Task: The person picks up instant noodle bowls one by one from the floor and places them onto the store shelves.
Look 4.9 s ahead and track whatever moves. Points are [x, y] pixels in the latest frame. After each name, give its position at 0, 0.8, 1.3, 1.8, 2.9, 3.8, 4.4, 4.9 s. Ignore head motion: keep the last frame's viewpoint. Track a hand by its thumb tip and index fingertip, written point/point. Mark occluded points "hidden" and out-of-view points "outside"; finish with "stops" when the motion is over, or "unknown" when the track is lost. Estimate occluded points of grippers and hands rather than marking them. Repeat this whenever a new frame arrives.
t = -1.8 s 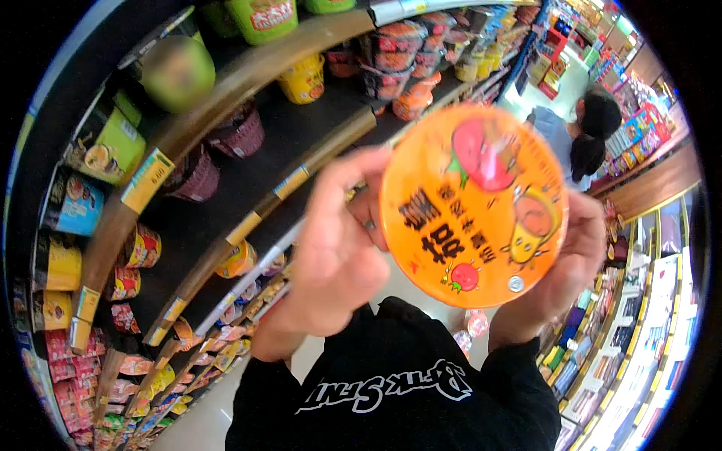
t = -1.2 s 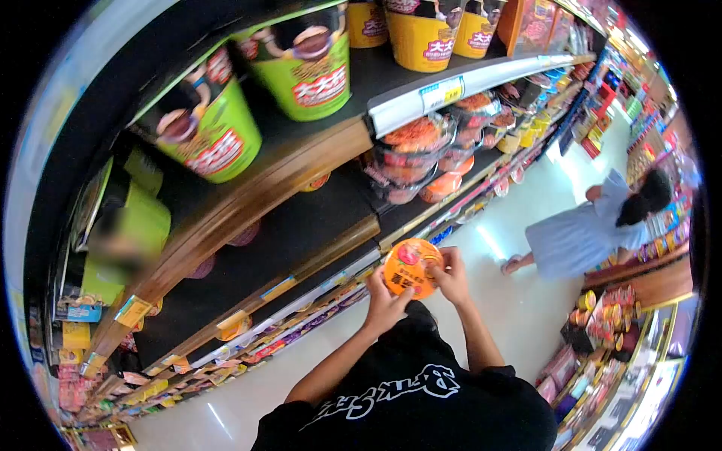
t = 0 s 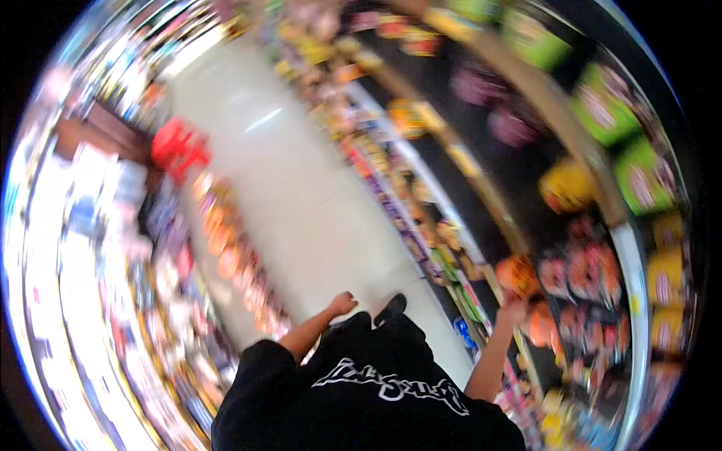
orange tomato noodle bowl: [228, 263] [228, 263] [228, 263] [232, 260] [445, 303] [525, 281] stops
left hand: [356, 302]/[351, 298] [268, 337]/[271, 342] [234, 272]/[229, 276] [223, 259]/[223, 263] [426, 304]/[434, 280] [528, 271]/[522, 263] [449, 272]/[449, 275] [258, 280]/[269, 282]
right hand: [526, 294]/[518, 289] [280, 264]/[285, 265] [233, 248]/[238, 247] [231, 254]/[237, 253] [459, 319]/[462, 320] [537, 306]/[543, 301] [481, 290]/[488, 280] [280, 270]/[284, 263]

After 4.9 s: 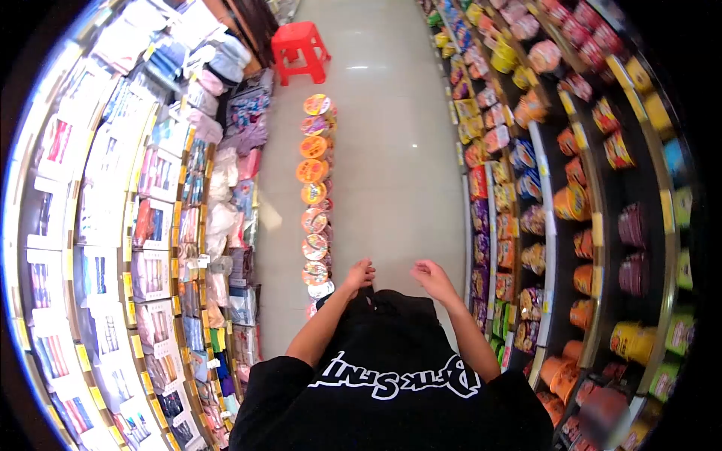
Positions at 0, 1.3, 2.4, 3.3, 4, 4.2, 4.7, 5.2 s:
orange tomato noodle bowl: [311, 171] [308, 172] [337, 223] [549, 326] [563, 352] [563, 353] [562, 352] [573, 351]
left hand: [368, 259]/[372, 264] [305, 175]/[298, 180] [328, 227]/[321, 227] [548, 319]/[559, 305] [563, 349]/[577, 335] [570, 344]/[574, 336] [571, 342]/[571, 337] [573, 339]/[582, 333]
right hand: [414, 272]/[415, 264] [316, 161]/[321, 160] [341, 210]/[357, 211] [547, 339]/[542, 348] [558, 366]/[554, 366] [560, 369]/[554, 369] [556, 366]/[551, 368] [565, 364]/[562, 369]

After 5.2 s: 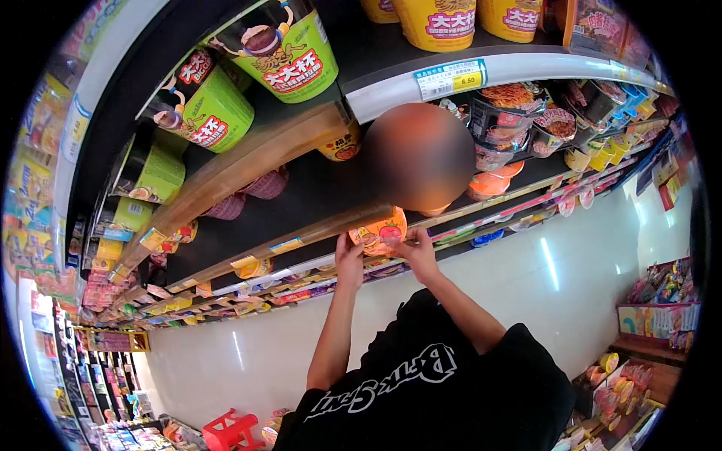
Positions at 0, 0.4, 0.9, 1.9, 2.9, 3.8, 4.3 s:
orange tomato noodle bowl: [304, 439] [304, 439] [304, 439] [304, 439] [304, 439] [310, 430] [330, 385]
left hand: [362, 244]/[353, 226] [369, 250]/[346, 227] [368, 223]/[356, 214] [372, 236]/[357, 224] [356, 438]/[362, 436] [312, 438]/[314, 438] [323, 396]/[322, 394]
right hand: [395, 241]/[404, 237] [384, 243]/[395, 224] [386, 236]/[388, 213] [380, 245]/[387, 223] [302, 422]/[301, 416] [305, 428]/[300, 423] [330, 385]/[330, 373]

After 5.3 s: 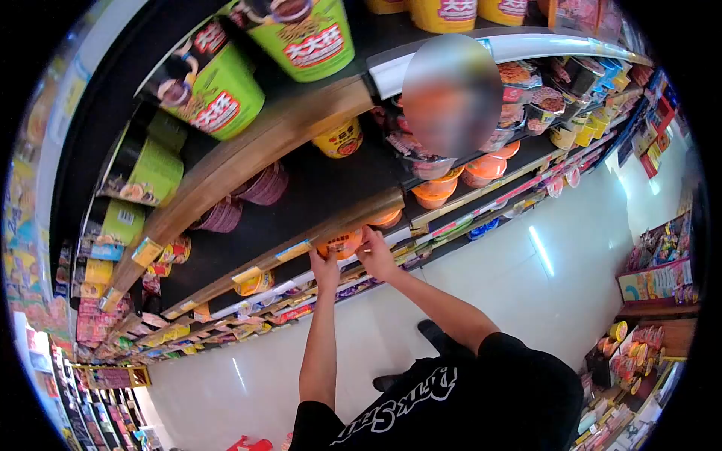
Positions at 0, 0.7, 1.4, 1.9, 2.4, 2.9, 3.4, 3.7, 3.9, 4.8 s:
orange tomato noodle bowl: [340, 242] [354, 231] [341, 234] stops
purple noodle bowl: outside outside outside outside outside outside outside outside outside [329, 436]
left hand: [333, 247]/[324, 240] [338, 230]/[325, 225] [338, 298]/[331, 291] outside outside outside outside outside outside [321, 444]/[319, 440]
right hand: [357, 251]/[360, 225] [370, 231]/[375, 217] [361, 290]/[364, 278] [349, 405]/[347, 395] [328, 441]/[326, 435] outside outside/[294, 450] outside/[306, 450] [305, 449]/[305, 446] [321, 418]/[327, 418]

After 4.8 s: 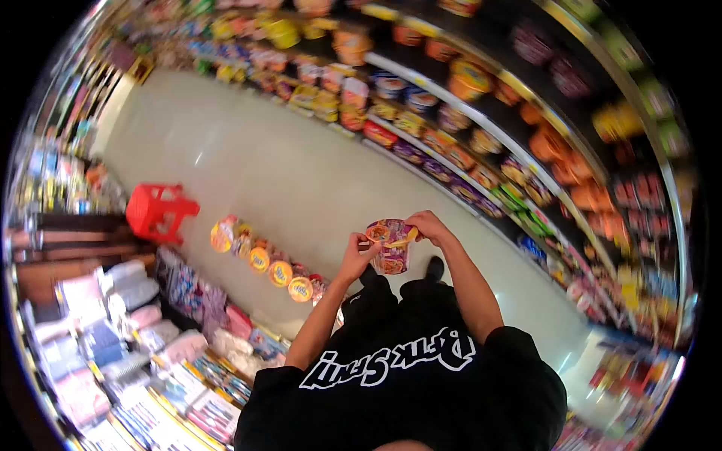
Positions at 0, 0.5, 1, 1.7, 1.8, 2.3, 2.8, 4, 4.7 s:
purple noodle bowl: [389, 244] [533, 300] [584, 337] [614, 350] [619, 349] [643, 340] [650, 333] hidden hidden
left hand: [379, 245]/[369, 239] [538, 290]/[531, 284] [583, 334]/[586, 325] [615, 344]/[616, 340] [621, 344]/[622, 340] [643, 337]/[642, 336] [651, 329]/[649, 327] [605, 360]/[600, 357] [520, 397]/[517, 396]
right hand: [406, 220]/[405, 226] [545, 301]/[539, 302] [585, 344]/[584, 344] [617, 357]/[612, 361] [618, 357]/[613, 361] [640, 346]/[640, 347] [651, 336]/[651, 335] [607, 357]/[606, 349] [550, 383]/[545, 376]

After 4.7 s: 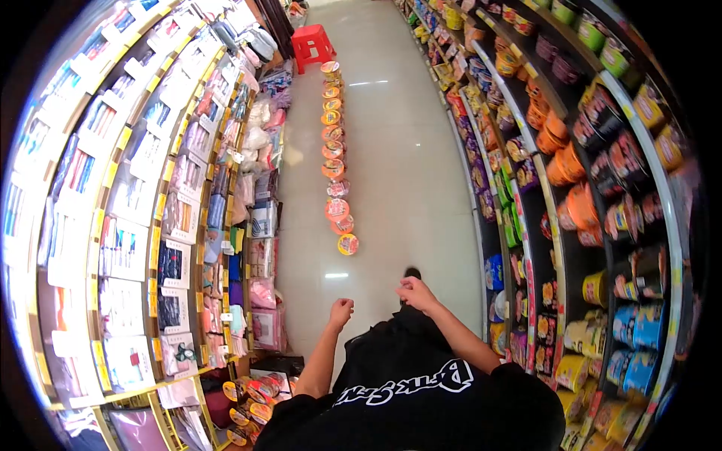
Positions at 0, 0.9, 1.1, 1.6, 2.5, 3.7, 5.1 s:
orange noodle bowl with picture lid: [333, 169] [333, 169] [333, 169] [331, 168] [401, 90] [491, 39] hidden
left hand: [352, 302]/[352, 304] [337, 193]/[336, 198] [335, 188]/[333, 191] [327, 169]/[322, 174] [394, 82]/[391, 84] [492, 31]/[494, 30] [430, 58]/[432, 63]
right hand: [397, 290]/[401, 282] [355, 156]/[359, 160] [344, 157]/[348, 161] [334, 159]/[332, 158] [408, 91]/[413, 93] [498, 39]/[503, 42] [429, 55]/[435, 56]

